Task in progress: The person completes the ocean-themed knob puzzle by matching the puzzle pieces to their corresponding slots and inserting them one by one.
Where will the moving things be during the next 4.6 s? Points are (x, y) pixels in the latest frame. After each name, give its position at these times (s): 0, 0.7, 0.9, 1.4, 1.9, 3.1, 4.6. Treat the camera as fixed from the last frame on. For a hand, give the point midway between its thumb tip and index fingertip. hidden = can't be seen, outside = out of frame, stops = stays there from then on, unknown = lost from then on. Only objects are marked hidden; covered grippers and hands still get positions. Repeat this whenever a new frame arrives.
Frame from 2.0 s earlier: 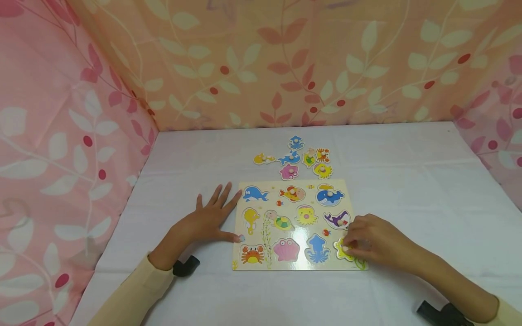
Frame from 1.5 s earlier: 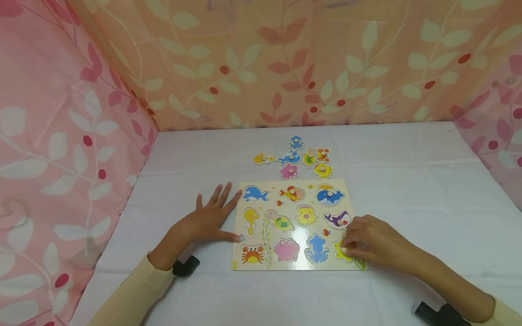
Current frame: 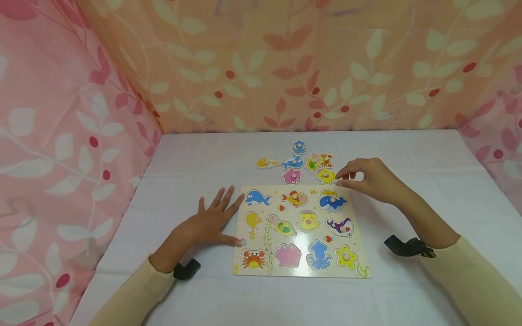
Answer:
yellow octopus puzzle piece: (325, 177) (325, 177) (325, 177) (326, 176) (326, 176) (325, 171) (318, 200)
right hand: (337, 183) (327, 172) (326, 173) (325, 176) (324, 176) (324, 170) (318, 200)

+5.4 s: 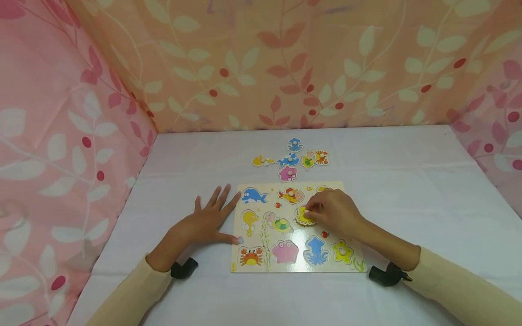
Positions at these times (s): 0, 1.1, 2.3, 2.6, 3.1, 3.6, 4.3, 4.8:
right hand: (305, 216) (301, 218) (313, 199) (322, 176) (326, 151) (324, 154) stops

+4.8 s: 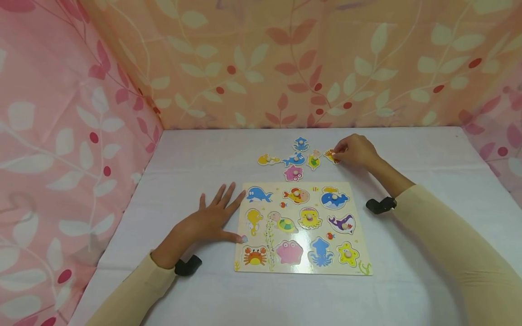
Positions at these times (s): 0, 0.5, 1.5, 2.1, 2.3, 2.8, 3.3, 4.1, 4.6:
red and orange crab puzzle piece: (333, 157) (332, 156) (333, 156) (331, 170) (328, 176) (317, 195) (303, 211) (272, 235) (261, 250)
right hand: (334, 155) (335, 155) (336, 155) (333, 170) (331, 176) (319, 197) (304, 214) (273, 239) (260, 252)

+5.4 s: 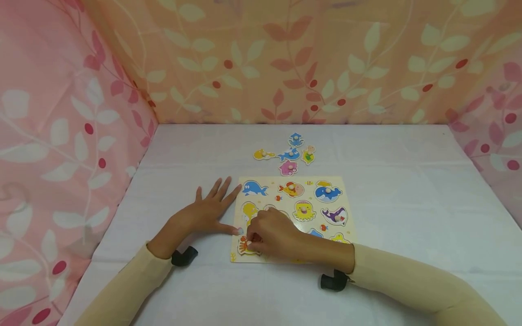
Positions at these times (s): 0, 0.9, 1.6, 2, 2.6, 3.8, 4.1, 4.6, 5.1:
green turtle puzzle piece: (308, 156) (308, 156) (308, 156) (308, 156) (309, 157) (310, 156) (312, 154) (308, 171) (297, 188)
right hand: (246, 247) (244, 251) (268, 200) (295, 166) (307, 152) (311, 151) (314, 152) (307, 170) (295, 189)

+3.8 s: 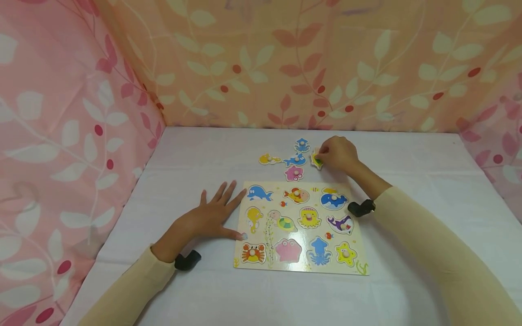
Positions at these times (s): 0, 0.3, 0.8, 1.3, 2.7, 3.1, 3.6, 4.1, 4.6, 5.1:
green turtle puzzle piece: (316, 161) (319, 160) (315, 177) (304, 195) (283, 222) stops
right hand: (318, 157) (320, 158) (313, 175) (301, 195) (278, 221) (277, 222) (277, 216) (282, 176) (276, 162) (270, 160)

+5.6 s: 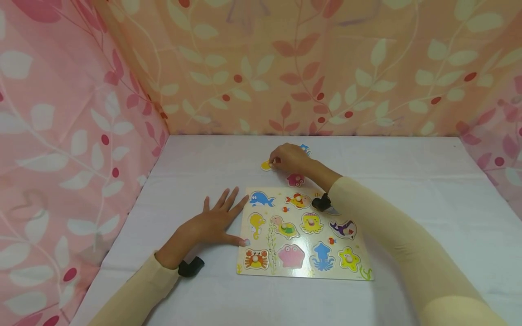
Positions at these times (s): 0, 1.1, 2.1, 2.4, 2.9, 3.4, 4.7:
yellow seahorse puzzle piece: (270, 166) (269, 163) (273, 184) (271, 195) (268, 213) (259, 221) (254, 226)
right hand: (270, 166) (269, 165) (272, 188) (271, 199) (266, 216) (258, 224) (251, 228)

